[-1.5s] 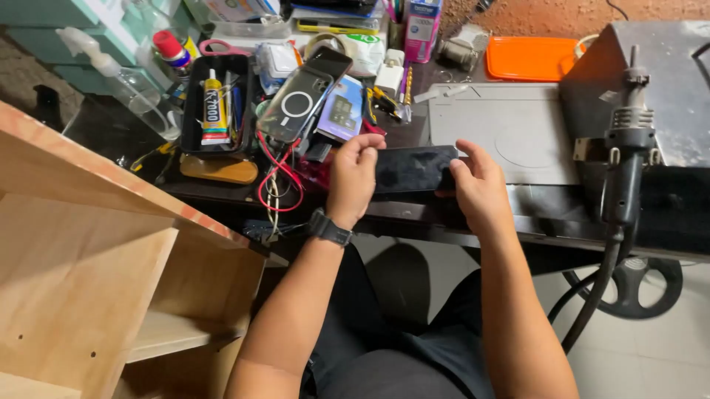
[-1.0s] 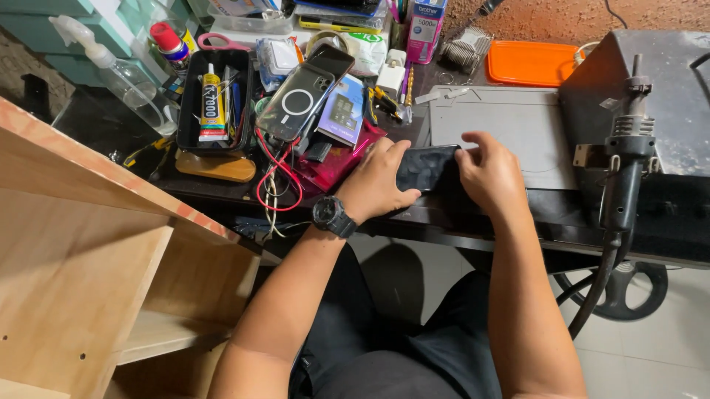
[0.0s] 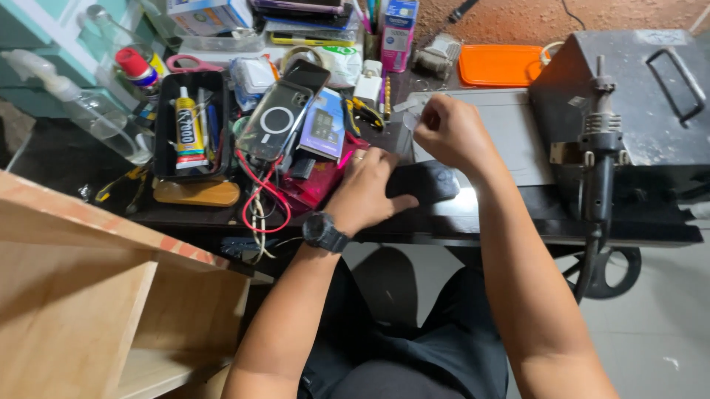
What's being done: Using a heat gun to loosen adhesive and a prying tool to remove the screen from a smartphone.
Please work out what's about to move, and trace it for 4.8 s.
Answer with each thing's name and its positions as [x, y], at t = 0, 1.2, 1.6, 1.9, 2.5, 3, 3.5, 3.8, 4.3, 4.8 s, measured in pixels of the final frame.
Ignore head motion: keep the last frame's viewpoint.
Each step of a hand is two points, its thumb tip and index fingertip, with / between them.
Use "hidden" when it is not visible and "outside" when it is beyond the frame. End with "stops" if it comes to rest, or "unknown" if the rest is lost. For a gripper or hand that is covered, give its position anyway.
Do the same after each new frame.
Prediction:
small clear suction cup: hidden [449, 171] [445, 166] [444, 165] [442, 164] [444, 175] [440, 176] [440, 177] [438, 176] [433, 174]
left hand: [413, 205]/[402, 157] [445, 173]/[446, 164] [446, 180]/[446, 162] [446, 175]/[447, 158] [445, 172]/[448, 160] [433, 188]/[436, 158] [432, 202]/[434, 161] stops
right hand: [421, 127]/[424, 126] [468, 169]/[466, 161] [462, 163]/[450, 159] [460, 161]/[458, 159] [451, 165]/[451, 161] [455, 169]/[450, 167] [447, 174]/[447, 171] [446, 175]/[446, 171] [445, 177]/[447, 173] [445, 178]/[446, 179]

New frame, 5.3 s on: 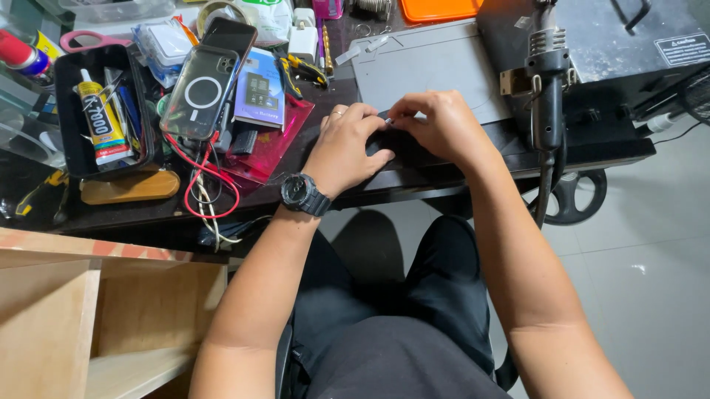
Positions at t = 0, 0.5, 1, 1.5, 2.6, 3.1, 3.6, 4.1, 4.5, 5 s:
black smartphone: [376, 137] [374, 135] [375, 136] [371, 135] [368, 139] [370, 137] [377, 130] [367, 123] stops
left hand: [385, 155]/[383, 132] [387, 155]/[383, 135] [388, 154]/[384, 131] [387, 155]/[386, 125] [400, 154]/[391, 123] [400, 155]/[386, 131] [400, 150]/[388, 132] [381, 143]/[372, 121] [388, 145]/[374, 127] [391, 146]/[374, 131]
right hand: [398, 125]/[397, 120] [425, 112]/[416, 109] [425, 126]/[398, 120] [404, 124]/[397, 114] [401, 121]/[393, 118] [401, 121]/[389, 118] [419, 132]/[406, 124] [419, 106]/[405, 88] [408, 136]/[378, 120] [424, 114]/[404, 97]

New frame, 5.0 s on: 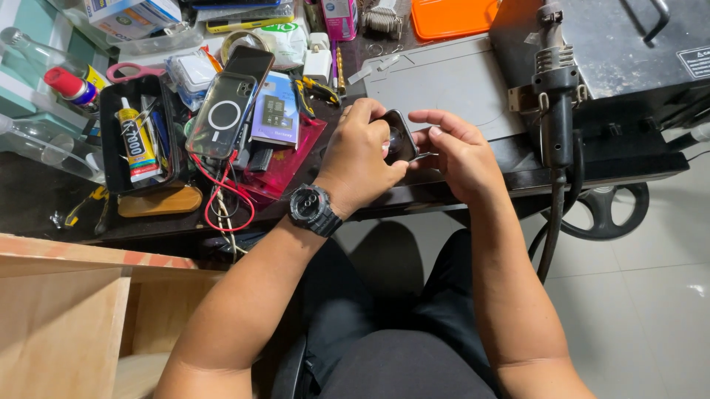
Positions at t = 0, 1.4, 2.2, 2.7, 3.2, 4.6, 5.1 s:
black smartphone: [379, 144] [308, 149] [308, 148] [312, 149] [339, 146] [372, 151] [367, 149]
small clear suction cup: [387, 145] [299, 154] [300, 154] [302, 156] [331, 153] [366, 158] [364, 156]
purple-handled prying tool: [334, 64] hidden hidden hidden [385, 31] [443, 116] [415, 140]
left hand: [400, 164]/[383, 151] [336, 158]/[293, 171] [336, 159]/[291, 173] [338, 160]/[295, 174] [358, 162]/[321, 166] [388, 157]/[365, 159] [384, 160]/[364, 151]
right hand: [432, 133]/[413, 117] [339, 51]/[348, 51] [335, 57]/[333, 58] [336, 73]/[343, 68] [386, 65]/[383, 72] [408, 133]/[411, 126] [400, 134]/[395, 133]

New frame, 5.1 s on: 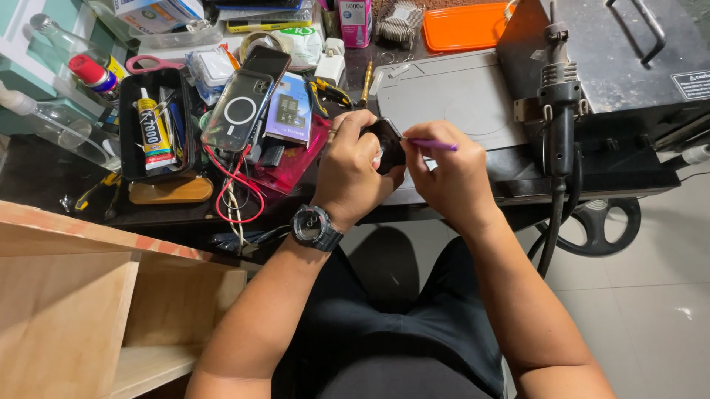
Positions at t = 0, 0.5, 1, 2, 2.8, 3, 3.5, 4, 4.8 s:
purple-handled prying tool: [428, 144] [450, 113] [407, 137] [443, 116] [447, 103] [444, 105] [442, 97] [434, 98] [460, 105]
left hand: [395, 162]/[377, 152] [388, 162]/[367, 163] [387, 165]/[368, 156] [395, 160]/[367, 160] [396, 158]/[366, 163] [394, 159]/[364, 164] [395, 159]/[358, 165] [397, 158]/[359, 165] [399, 150]/[369, 150]
right hand: [414, 137]/[409, 136] [410, 133]/[411, 125] [399, 134]/[396, 130] [405, 129]/[407, 122] [406, 122]/[407, 115] [407, 122]/[406, 115] [404, 114]/[404, 110] [398, 118]/[398, 113] [420, 113]/[420, 108]

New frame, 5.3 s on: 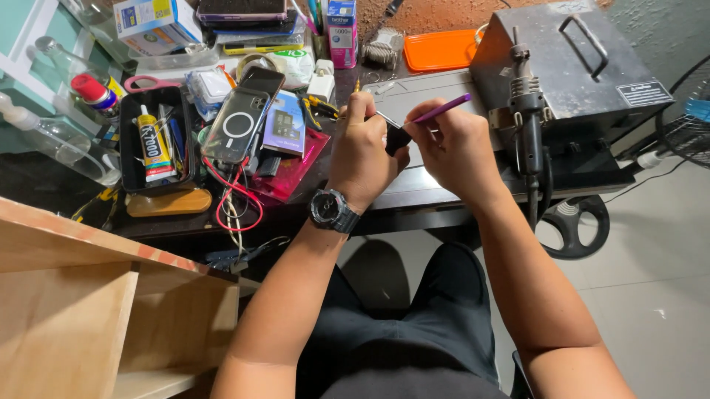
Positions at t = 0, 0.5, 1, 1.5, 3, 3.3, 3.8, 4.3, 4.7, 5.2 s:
black smartphone: [387, 139] [384, 140] [387, 143] [386, 139] [389, 138] [391, 136] [384, 124] [379, 140] [378, 142] [373, 142]
purple-handled prying tool: [437, 111] [417, 125] [440, 92] [435, 113] [410, 142] [420, 122] [432, 70] [430, 71] [423, 78] [414, 99]
left hand: [399, 150]/[379, 146] [397, 144]/[373, 147] [397, 153]/[374, 151] [398, 150]/[370, 149] [405, 138]/[377, 145] [402, 142]/[375, 143] [400, 128]/[362, 126] [384, 118]/[362, 129] [377, 118]/[361, 131] [370, 119]/[357, 131]
right hand: [413, 123]/[414, 120] [405, 126]/[403, 128] [407, 125]/[406, 120] [412, 124]/[411, 119] [417, 135]/[407, 136] [416, 120]/[412, 127] [406, 102]/[410, 93] [406, 104]/[408, 97] [404, 107]/[404, 100] [393, 123]/[397, 120]

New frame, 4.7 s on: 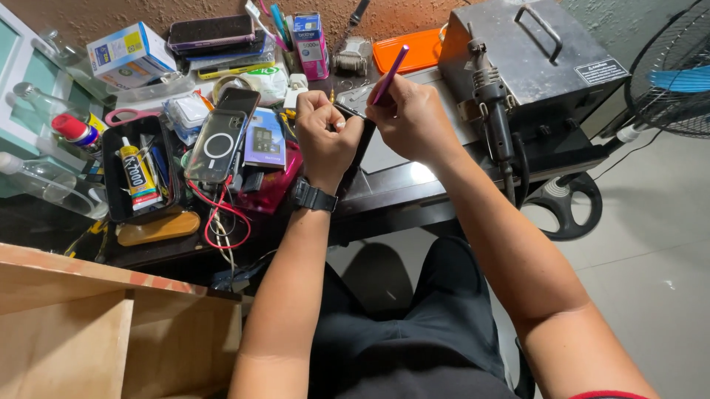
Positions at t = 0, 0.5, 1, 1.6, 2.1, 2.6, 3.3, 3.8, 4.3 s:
black smartphone: [353, 146] [351, 147] [360, 128] [381, 97] [370, 115] [367, 116] [364, 120] [364, 125] [358, 129]
purple-handled prying tool: [387, 80] [382, 100] [407, 92] [412, 45] [392, 52] [389, 80] [391, 99] [421, 85] [384, 111]
left hand: [349, 123]/[335, 137] [345, 124]/[333, 138] [358, 113]/[347, 120] [379, 82]/[358, 97] [365, 86]/[358, 112] [365, 90]/[355, 114] [362, 99]/[350, 121] [360, 98]/[352, 117] [355, 100]/[341, 113]
right hand: [373, 110]/[372, 103] [365, 126]/[368, 123] [380, 110]/[379, 113] [395, 77]/[396, 78] [385, 80]/[385, 78] [382, 89]/[381, 86] [380, 99]/[381, 99] [387, 97]/[390, 95] [390, 137]/[400, 135]

